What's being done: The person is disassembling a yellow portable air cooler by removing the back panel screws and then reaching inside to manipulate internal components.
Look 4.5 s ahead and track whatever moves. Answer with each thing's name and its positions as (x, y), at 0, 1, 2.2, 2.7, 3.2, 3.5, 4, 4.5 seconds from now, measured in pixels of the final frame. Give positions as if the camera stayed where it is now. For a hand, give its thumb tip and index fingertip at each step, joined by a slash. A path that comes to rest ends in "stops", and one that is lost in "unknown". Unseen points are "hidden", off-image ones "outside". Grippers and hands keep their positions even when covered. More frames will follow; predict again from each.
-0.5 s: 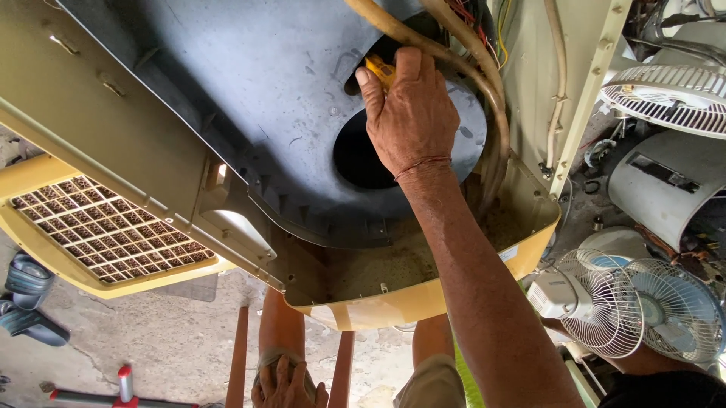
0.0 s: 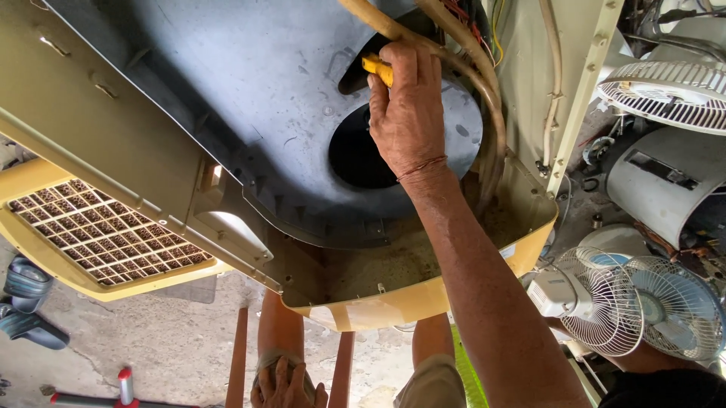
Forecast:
yellow-handled screwdriver: (379, 70) (269, 332) (188, 265) (288, 315) (223, 241) (91, 143) (135, 107) (134, 104)
left hand: (323, 387)/(303, 363) (259, 322)/(287, 302) (200, 255)/(194, 244) (242, 293)/(270, 283) (303, 253)/(278, 230) (197, 258)/(195, 217) (128, 217)/(74, 157) (157, 209)/(116, 147)
right hand: (375, 80)/(384, 58) (383, 136)/(384, 118) (376, 116)/(368, 71) (304, 332)/(314, 289) (236, 274)/(233, 237) (115, 172)/(85, 135) (158, 128)/(120, 97) (153, 108)/(131, 100)

